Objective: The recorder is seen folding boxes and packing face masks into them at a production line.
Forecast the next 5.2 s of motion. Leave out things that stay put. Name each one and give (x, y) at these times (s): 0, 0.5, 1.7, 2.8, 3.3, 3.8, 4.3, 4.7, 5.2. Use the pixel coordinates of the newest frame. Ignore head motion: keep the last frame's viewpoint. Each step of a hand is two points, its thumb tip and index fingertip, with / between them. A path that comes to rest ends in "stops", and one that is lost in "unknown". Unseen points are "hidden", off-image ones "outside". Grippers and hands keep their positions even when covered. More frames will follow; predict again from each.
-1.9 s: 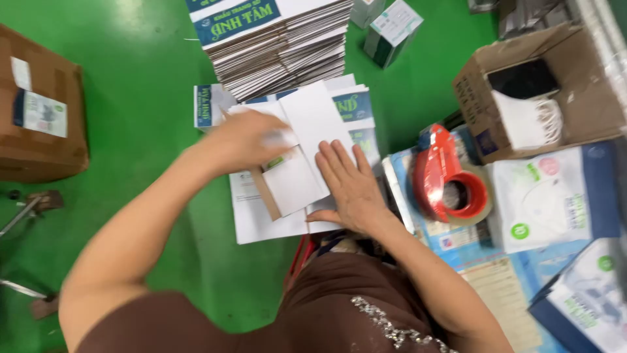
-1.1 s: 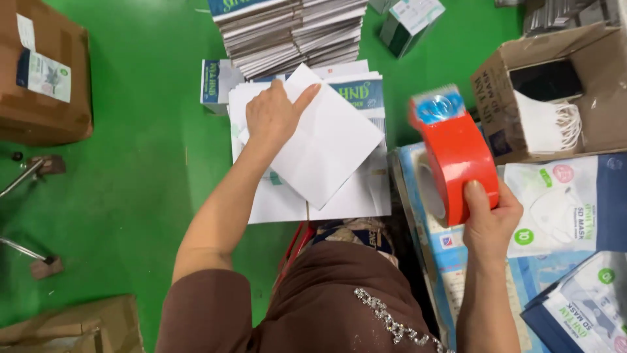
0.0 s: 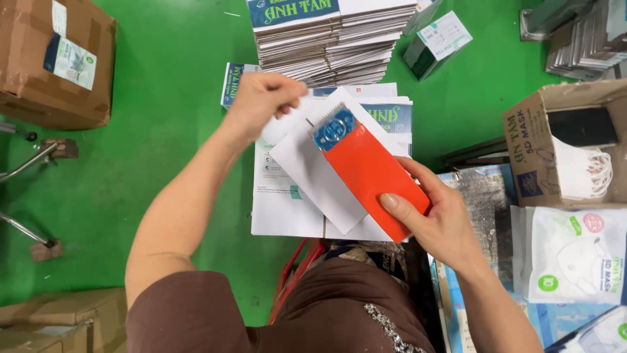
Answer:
white cardboard box: (318, 172) (329, 190) hidden hidden hidden hidden hidden hidden hidden
red tape dispenser: (370, 175) (360, 184) (486, 219) (449, 284) stops
printed thank-you mask carton: hidden hidden hidden (288, 163) (431, 150) (373, 196) (366, 175) (340, 153) (342, 169)
left hand: (302, 93)/(305, 95) (318, 133)/(300, 118) (431, 30)/(452, 20) (267, 92)/(256, 75) (436, 171)/(446, 153) (284, 98)/(289, 89) (281, 109)/(299, 65) (345, 230)/(323, 164) (295, 72)/(285, 44)
right hand: (386, 200)/(395, 161) (368, 179)/(381, 161) (453, 235)/(486, 211) (389, 250)/(389, 238) (501, 125)/(535, 95) (477, 213)/(502, 164) (448, 200)/(452, 161) (416, 142)/(417, 111) (353, 179)/(357, 148)

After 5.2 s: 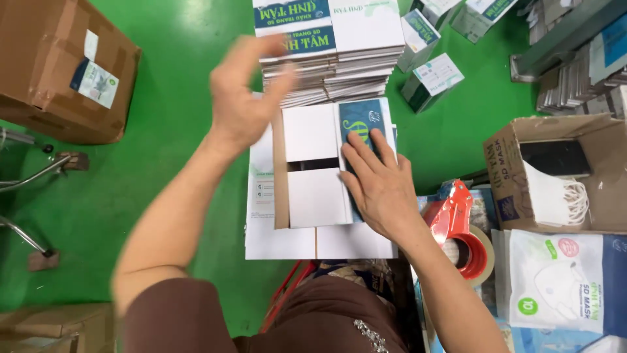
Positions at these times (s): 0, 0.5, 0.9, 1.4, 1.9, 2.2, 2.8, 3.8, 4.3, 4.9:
red tape dispenser: (460, 235) (451, 227) (520, 193) (418, 180) (405, 167) (392, 147) (439, 235) (452, 192) stops
printed thank-you mask carton: (333, 165) (356, 153) (368, 160) (363, 181) (363, 181) (360, 172) (341, 148) (280, 148) (414, 161) (414, 161)
left hand: (293, 70)/(284, 43) (353, 100)/(319, 111) (361, 108)/(329, 120) (348, 70)/(363, 109) (337, 74)/(339, 80) (335, 123)/(338, 129) (297, 128)/(298, 115) (229, 130)/(240, 122) (262, 100)/(268, 81) (569, 306)/(615, 247)
right hand: (343, 177)/(347, 148) (411, 252)/(451, 233) (563, 244)/(533, 224) (455, 220)/(458, 176) (429, 202)/(435, 159) (408, 153)/(417, 128) (479, 252)/(471, 213) (338, 229)/(339, 202) outside outside

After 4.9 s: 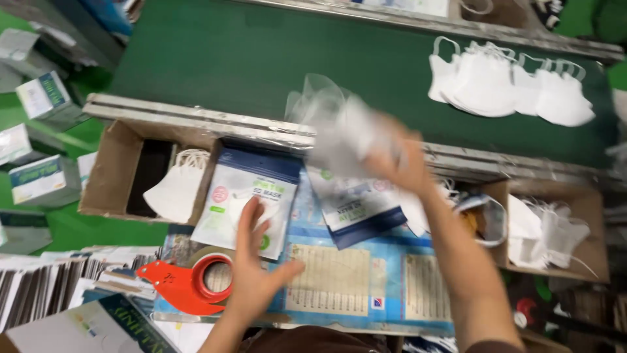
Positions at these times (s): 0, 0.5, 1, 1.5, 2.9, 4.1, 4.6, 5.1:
stack of white face masks: (338, 127) (367, 275) (360, 299) (388, 305) (402, 299) hidden hidden hidden
blue and white mask pouch: (358, 204) (358, 204) (358, 204) (358, 204) (369, 238) (384, 324) (376, 301) (311, 250)
left hand: (298, 260)/(267, 212) (349, 295)/(352, 264) (355, 316)/(355, 286) (367, 288)/(379, 271) (400, 291)/(394, 268) (405, 309)/(395, 305) (392, 294)/(385, 290) (289, 208)/(284, 208)
right hand: (365, 151)/(367, 121) (365, 297)/(368, 279) (364, 312)/(373, 281) (387, 296)/(389, 267) (395, 287)/(399, 269) (402, 301)/(405, 270) (395, 312)/(397, 311) (352, 265)/(350, 272)

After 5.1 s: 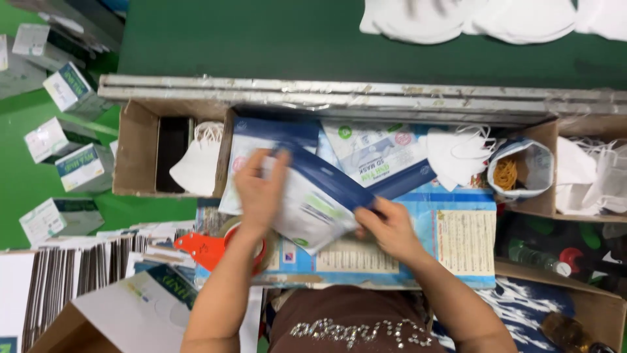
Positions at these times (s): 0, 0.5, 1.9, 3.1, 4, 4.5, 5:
blue and white mask pouch: (315, 198) (271, 173) (318, 216) hidden hidden hidden hidden
stack of filled mask pouches: (265, 147) (259, 162) (362, 233) hidden hidden hidden hidden
stack of white face masks: hidden outside outside outside outside (406, 212) (425, 233)
left hand: (288, 156)/(283, 157) (252, 137)/(230, 124) (311, 238)/(332, 214) (152, 345)/(167, 342) unknown
right hand: (359, 209)/(358, 217) (291, 180)/(311, 151) outside/(403, 291) (381, 260)/(381, 236) outside (420, 247)/(424, 200) (426, 257)/(434, 230)

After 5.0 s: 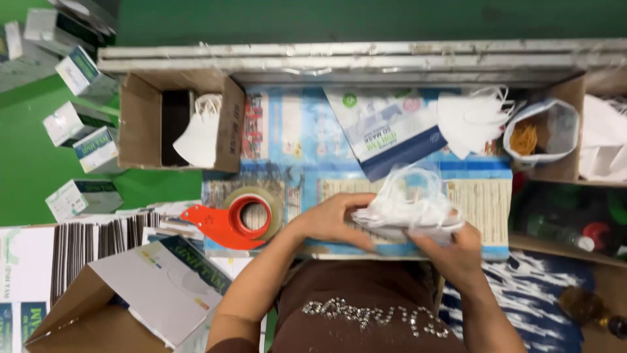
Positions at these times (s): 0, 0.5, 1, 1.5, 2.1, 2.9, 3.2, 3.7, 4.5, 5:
stack of white face masks: (409, 208) (401, 252) (467, 184) (453, 171) (453, 230) hidden hidden hidden hidden hidden
blue and white mask pouch: (385, 129) (385, 129) (387, 125) (384, 132) (380, 157) (417, 242) (415, 245) (394, 223) (349, 171) (287, 149)
left hand: (364, 239)/(382, 205) (381, 242)/(400, 226) (393, 163)/(395, 156) (400, 169)/(398, 165) (410, 212)/(404, 198) (414, 245)/(408, 231) (417, 240)/(407, 231) (391, 195)/(386, 193) (337, 154)/(317, 136) (285, 148)/(269, 122)
right hand: (412, 233)/(422, 206) (399, 233)/(401, 198) (438, 187)/(430, 178) (418, 181)/(420, 166) (413, 224)/(412, 200) (436, 245)/(434, 228) (421, 235)/(424, 220) (423, 240)/(424, 235) (431, 176)/(422, 175) outside

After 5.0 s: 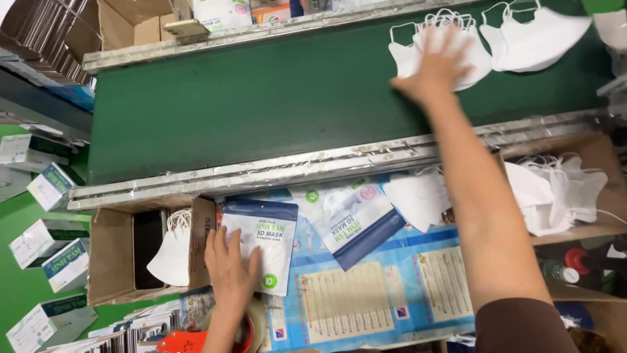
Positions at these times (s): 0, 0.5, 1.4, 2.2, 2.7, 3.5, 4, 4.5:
stack of white face masks: (441, 54) (365, 240) (351, 347) (414, 313) (435, 297) (453, 317) hidden hidden
blue and white mask pouch: (351, 221) (351, 221) (351, 221) (351, 221) (347, 223) (385, 279) (393, 327) outside
left hand: (256, 250)/(236, 230) (331, 244)/(307, 206) (361, 339)/(358, 305) (358, 283)/(365, 267) (363, 248)/(363, 245) (399, 310)/(395, 301) outside/(427, 345) outside/(408, 346)
right hand: (391, 88)/(422, 32) (383, 212)/(381, 176) (372, 328)/(378, 286) (397, 298)/(393, 278) (408, 275)/(402, 260) (404, 306)/(402, 288) (415, 320)/(412, 305) (408, 336)/(405, 299)

